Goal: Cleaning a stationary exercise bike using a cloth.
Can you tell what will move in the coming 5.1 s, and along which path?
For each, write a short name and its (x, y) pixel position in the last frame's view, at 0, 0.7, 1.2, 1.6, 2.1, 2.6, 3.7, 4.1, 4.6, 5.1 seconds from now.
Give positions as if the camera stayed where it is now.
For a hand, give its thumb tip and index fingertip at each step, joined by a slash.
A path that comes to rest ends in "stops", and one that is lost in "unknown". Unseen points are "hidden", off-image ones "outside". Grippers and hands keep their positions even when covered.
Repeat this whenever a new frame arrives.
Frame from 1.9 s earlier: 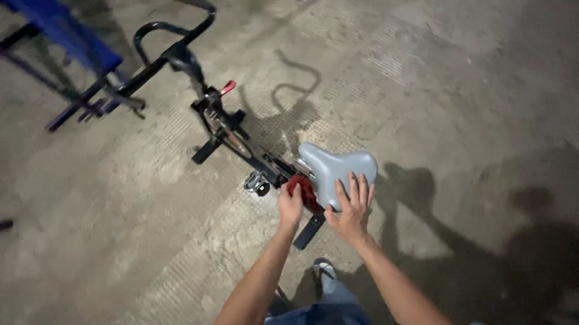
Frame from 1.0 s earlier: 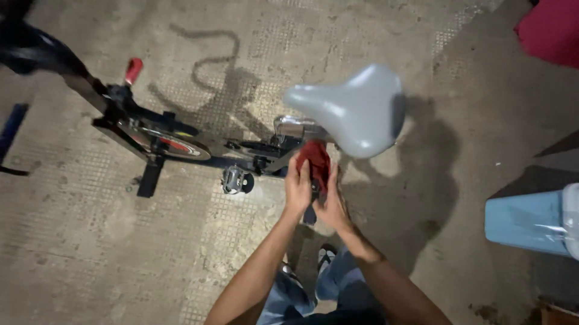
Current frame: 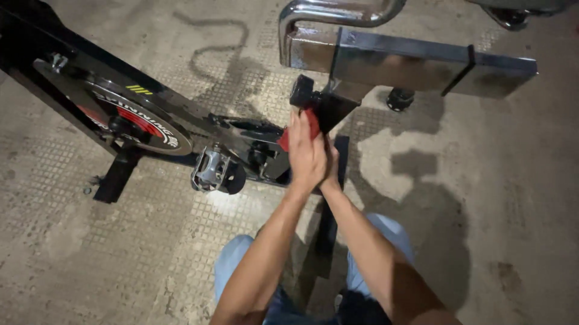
red cloth: (303, 128) (294, 139) (330, 124) (334, 125) (356, 107) (353, 99) (348, 112) (354, 106) (354, 103) (362, 114)
left hand: (314, 132)/(301, 109) (315, 145)/(302, 122) (330, 135)/(319, 117) (325, 127)/(312, 110) (352, 129)/(333, 106) (349, 122)/(339, 90) (335, 113)/(326, 86) (342, 111)/(335, 83) (344, 102)/(332, 87) (346, 131)/(348, 111)
right hand: (315, 141)/(315, 131) (314, 139)/(309, 135) (329, 135)/(323, 131) (338, 133)/(340, 120) (368, 105)/(367, 90) (362, 99)/(356, 91) (358, 111)/(352, 104) (364, 102)/(358, 94) (366, 108)/(357, 101) (369, 108)/(359, 97)

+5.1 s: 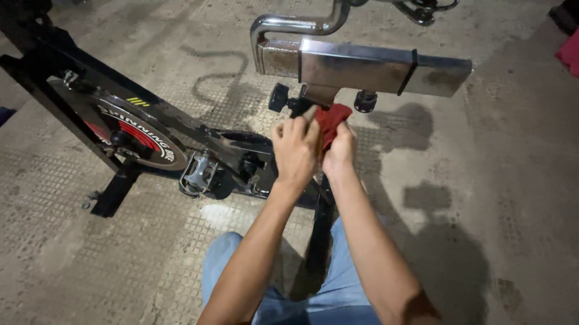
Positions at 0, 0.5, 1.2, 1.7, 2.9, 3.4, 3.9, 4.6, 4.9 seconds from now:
red cloth: (331, 120) (331, 103) (326, 114) (336, 106) (360, 99) (323, 128) (309, 150) (280, 155) (277, 155)
left hand: (314, 133)/(314, 114) (317, 121)/(311, 96) (316, 126)/(298, 99) (321, 126)/(324, 101) (347, 117)/(356, 89) (312, 132)/(296, 106) (318, 163)/(301, 144) (291, 168)/(273, 151) (280, 174)/(272, 150)
right hand: (339, 117)/(330, 109) (343, 97)/(331, 92) (336, 115)/(328, 109) (344, 97)/(335, 95) (351, 119)/(335, 107) (341, 129)/(333, 122) (320, 157)/(310, 151) (327, 164)/(314, 160) (318, 170)/(306, 168)

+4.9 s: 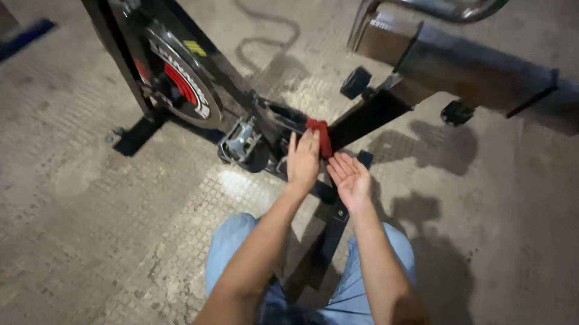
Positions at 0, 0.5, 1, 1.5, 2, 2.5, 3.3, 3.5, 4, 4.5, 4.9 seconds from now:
red cloth: (319, 135) (309, 131) (312, 130) (294, 116) (304, 122) (321, 127) (314, 144) (315, 158) (302, 155) (302, 158) (307, 152)
left hand: (316, 155)/(315, 129) (315, 153)/(317, 130) (304, 146)/(308, 126) (296, 135)/(294, 119) (300, 136)/(304, 123) (320, 144)/(318, 126) (316, 162)/(305, 142) (320, 167)/(307, 154) (309, 165)/(301, 153) (307, 168)/(298, 152) (309, 160)/(305, 153)
right hand: (355, 161)/(342, 156) (346, 161)/(332, 159) (355, 161)/(341, 156) (347, 165)/(336, 162) (344, 170)/(335, 166) (337, 174)/(332, 169) (344, 172)/(337, 170) (345, 174)/(338, 171) (340, 176)/(330, 174) (329, 180)/(321, 180) (327, 180)/(320, 181)

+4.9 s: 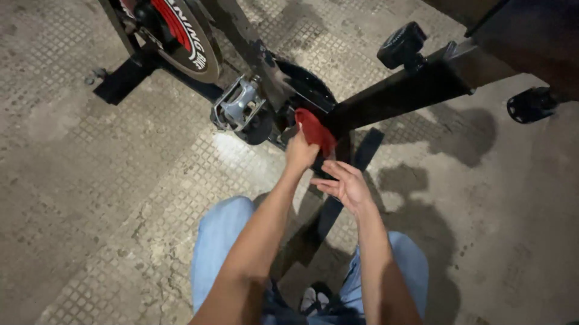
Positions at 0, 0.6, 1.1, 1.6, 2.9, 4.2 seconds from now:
red cloth: (315, 130) (300, 126) (308, 130) (306, 125) (357, 141) (345, 146)
left hand: (316, 140)/(313, 130) (310, 143)/(288, 121) (317, 147)/(306, 132) (310, 135)/(304, 124) (355, 164)/(353, 153) (353, 163)/(348, 155)
right hand: (335, 165)/(326, 164) (337, 165)/(331, 160) (342, 163)/(329, 164) (350, 158)/(332, 160) (367, 160)/(354, 159) (350, 178)/(352, 169)

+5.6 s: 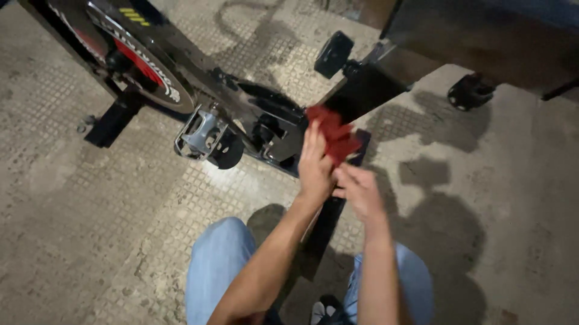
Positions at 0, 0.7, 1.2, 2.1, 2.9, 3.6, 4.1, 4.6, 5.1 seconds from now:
red cloth: (333, 135) (318, 111) (289, 141) (300, 142) (321, 167) (336, 158) (324, 152) (305, 128) (289, 153)
left hand: (337, 157)/(341, 141) (324, 136)/(320, 113) (291, 152)/(284, 139) (310, 145)/(299, 139) (322, 163)/(322, 157) (333, 153)/(332, 150) (330, 150)/(324, 141) (324, 148)/(322, 136) (292, 170)/(289, 155)
right hand: (338, 172)/(329, 161) (334, 170)/(330, 150) (316, 190)/(318, 176) (312, 193)/(316, 196) (331, 183)/(332, 174) (331, 178)/(329, 170) (333, 179)/(334, 169) (344, 174)/(344, 168) (302, 172)/(296, 165)

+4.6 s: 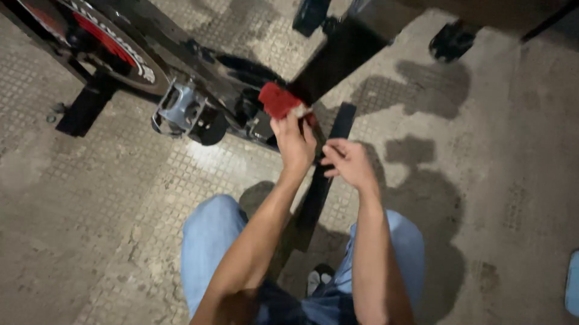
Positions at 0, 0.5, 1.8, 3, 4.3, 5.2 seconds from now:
red cloth: (282, 102) (267, 130) (203, 90) (220, 96) (241, 112) hidden
metal bike pedal with toe cage: (184, 109) (184, 109) (162, 119) (177, 115) (174, 121) (174, 121)
left hand: (304, 122)/(300, 109) (271, 147)/(267, 132) (213, 119)/(201, 96) (216, 123)/(215, 105) (241, 134)/(240, 125) (261, 129)/(253, 121)
right hand: (326, 148)/(326, 143) (282, 149)/(277, 142) (239, 121)/(230, 122) (241, 134)/(235, 124) (251, 135)/(243, 128) (264, 135)/(252, 134)

